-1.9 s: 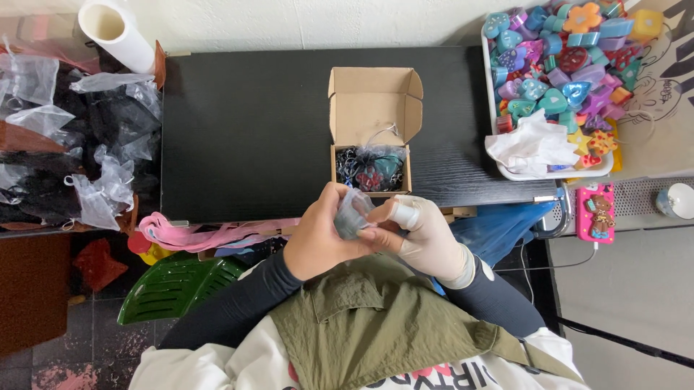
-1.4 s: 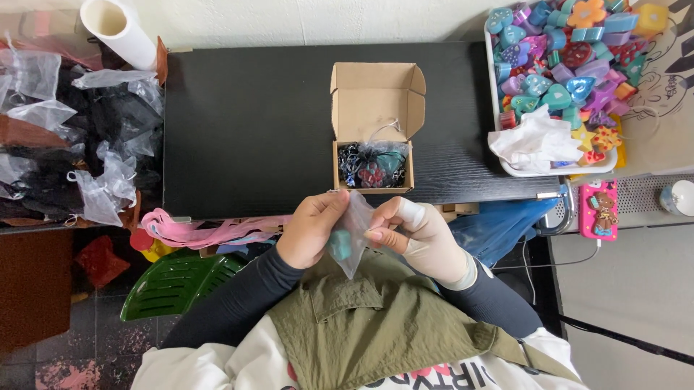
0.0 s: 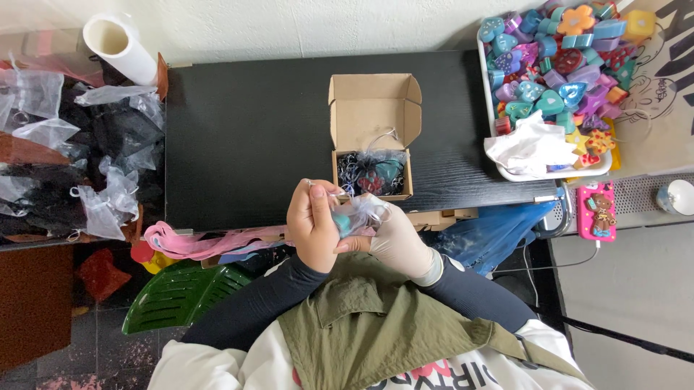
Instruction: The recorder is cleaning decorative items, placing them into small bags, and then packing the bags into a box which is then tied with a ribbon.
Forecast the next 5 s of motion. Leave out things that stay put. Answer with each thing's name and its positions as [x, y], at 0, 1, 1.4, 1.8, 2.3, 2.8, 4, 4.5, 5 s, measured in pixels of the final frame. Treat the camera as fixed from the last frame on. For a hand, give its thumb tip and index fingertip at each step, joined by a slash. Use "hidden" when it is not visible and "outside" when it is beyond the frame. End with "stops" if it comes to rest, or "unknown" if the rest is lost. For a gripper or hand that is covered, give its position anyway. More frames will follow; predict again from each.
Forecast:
teal heart ornament: [342, 224] [381, 184] [371, 202] [347, 161] [353, 161] [354, 159] [342, 173] stops
sheer white organza bag: [356, 217] [382, 171] [370, 187] [344, 149] [349, 154] [350, 153] [339, 165] stops
small cardboard box: [373, 153] [373, 153] [373, 153] [373, 153] [373, 153] [359, 143] [359, 150] stops
left hand: [316, 185]/[331, 196] [356, 203]/[348, 198] [349, 199]/[337, 163] [340, 156]/[333, 143] [344, 162]/[333, 162] [344, 157]/[332, 161] [319, 163]/[291, 143] [315, 168]/[318, 154] [346, 205]/[345, 188]
right hand: [339, 250]/[339, 217] [393, 169]/[387, 171] [374, 181]/[367, 180] [375, 157]/[377, 144] [367, 188]/[376, 155] [378, 182]/[387, 178] [363, 199]/[363, 182] [361, 197]/[362, 177] [349, 182]/[339, 139]

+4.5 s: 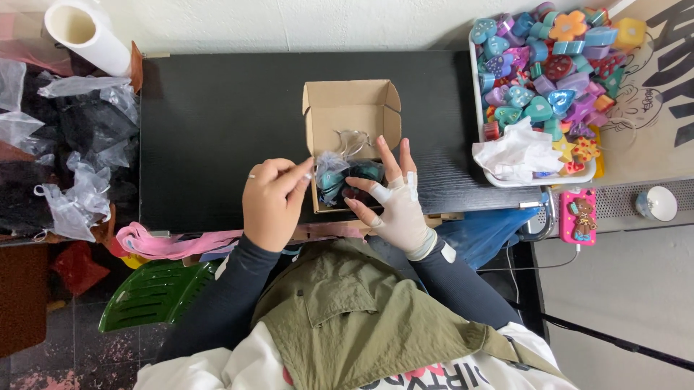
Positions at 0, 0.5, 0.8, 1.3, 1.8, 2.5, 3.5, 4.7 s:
teal heart ornament: [331, 182] [331, 182] [331, 182] [332, 190] [333, 195] [330, 210] hidden hidden
sheer white organza bag: [331, 173] [329, 176] [329, 176] [333, 181] [334, 186] [330, 202] [317, 204] [312, 215]
small cardboard box: [351, 158] [351, 158] [350, 159] [358, 174] [358, 178] [355, 198] [343, 211] [342, 220]
left hand: [303, 175]/[306, 161] [334, 213]/[333, 196] [330, 216]/[332, 204] [332, 227]/[332, 213] [340, 236]/[293, 140] [341, 263]/[312, 154] [326, 235]/[301, 169] [320, 233]/[290, 175]
right hand: [350, 204]/[352, 184] [338, 189]/[327, 146] [347, 197]/[342, 166] [364, 200]/[370, 181] [408, 181]/[397, 144] [427, 223]/[383, 156] [394, 208]/[389, 173] [400, 242]/[397, 172]

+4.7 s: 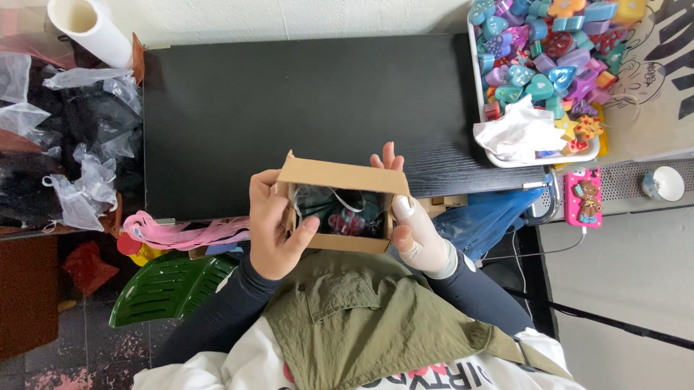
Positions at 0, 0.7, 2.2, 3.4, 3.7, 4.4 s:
sheer white organza bag: [310, 199] [336, 192] hidden hidden hidden hidden
small cardboard box: [342, 206] [366, 197] [354, 205] [335, 162] stops
pink ribbon: hidden hidden hidden hidden [110, 237] [125, 230]
left hand: [320, 220]/[289, 162] [360, 257]/[316, 155] [339, 235]/[292, 156] [213, 208]/[208, 205] [107, 246]/[100, 239] [126, 236]/[114, 236]
right hand: [401, 228]/[397, 157] [393, 233]/[398, 146] [375, 223]/[420, 141] [342, 196]/[340, 167] stops

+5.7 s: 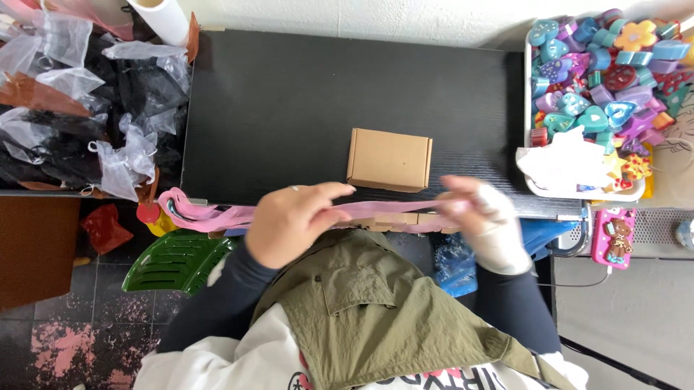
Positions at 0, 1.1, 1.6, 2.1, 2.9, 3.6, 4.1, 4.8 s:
small cardboard box: [389, 160] [389, 160] [433, 120] [354, 197] [336, 208] [364, 187] [364, 198] [364, 198]
pink ribbon: [385, 206] [374, 157] [379, 190] [331, 249] [389, 217] [414, 187] [406, 196] [372, 196]
left hand: [347, 214]/[345, 188] [274, 217]/[301, 207] [353, 219]/[370, 216] [330, 190]/[340, 175] [317, 189]/[328, 149] [362, 169]/[323, 128] [359, 171]/[339, 88] [362, 249]/[358, 142]
right hand: [452, 207]/[447, 183] [419, 186]/[432, 127] [433, 174]/[482, 114] [404, 249]/[419, 165] [391, 219]/[376, 169] [432, 191]/[432, 148] [411, 190]/[415, 151] [400, 188]/[385, 191]

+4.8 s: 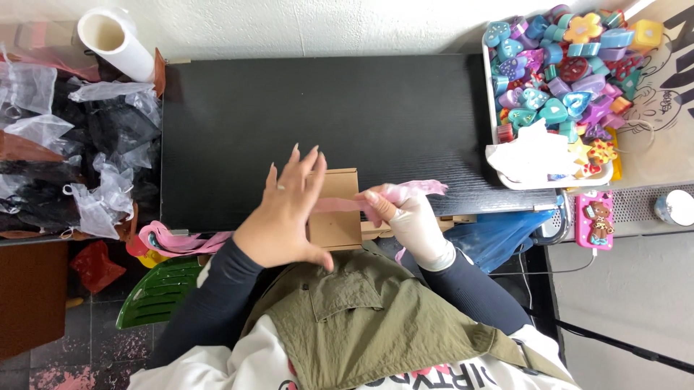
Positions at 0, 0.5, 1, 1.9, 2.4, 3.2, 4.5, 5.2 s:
small cardboard box: [334, 209] [330, 197] [335, 195] [337, 191] [345, 185] [361, 195] [370, 200] [383, 226]
pink ribbon: [345, 205] [374, 187] [390, 184] [403, 195] [379, 178] [363, 224] [364, 200] [394, 219]
left hand: [340, 258]/[324, 155] [333, 246]/[346, 172] [351, 246]/[355, 186] [361, 237]/[366, 181] [367, 192]/[373, 178] [363, 185]/[348, 142] [335, 192]/[337, 154] [323, 249]/[332, 247]
right hand: [370, 194]/[357, 199] [405, 169]/[400, 192] [427, 162]/[417, 164] [471, 199]/[473, 131] [298, 318]/[256, 308] [369, 167]/[363, 142] [400, 209]/[387, 222] [424, 211]/[407, 221]

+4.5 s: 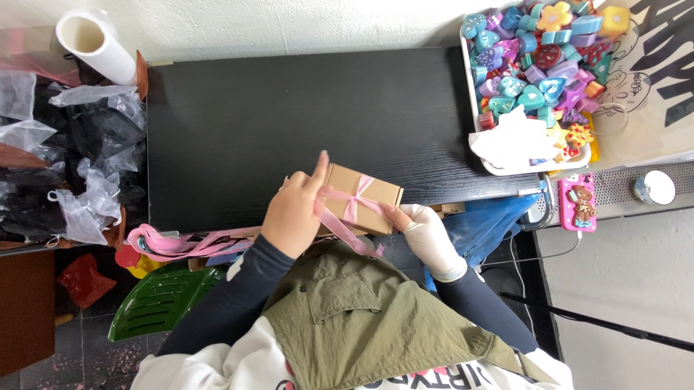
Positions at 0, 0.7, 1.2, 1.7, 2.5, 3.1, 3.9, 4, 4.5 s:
small cardboard box: [359, 199] [374, 224] [384, 184] [354, 199] [338, 190] [338, 183] stops
pink ribbon: [354, 199] [384, 217] [380, 181] [353, 206] [337, 190] [335, 181] [327, 176] [323, 176] [332, 182]
left hand: [324, 193]/[324, 154] [314, 250]/[322, 247] [360, 244]/[369, 238] [278, 194]/[320, 182] [331, 187]/[300, 149] [331, 186]/[307, 156] [310, 176]/[305, 159] [268, 145]/[270, 124] [291, 170]/[286, 161]
right hand: [389, 207]/[378, 220] [414, 208]/[398, 218] [361, 233]/[362, 189] [394, 203]/[380, 208] [367, 182]/[392, 191] [367, 170]/[384, 187] [370, 166]/[382, 188] stops

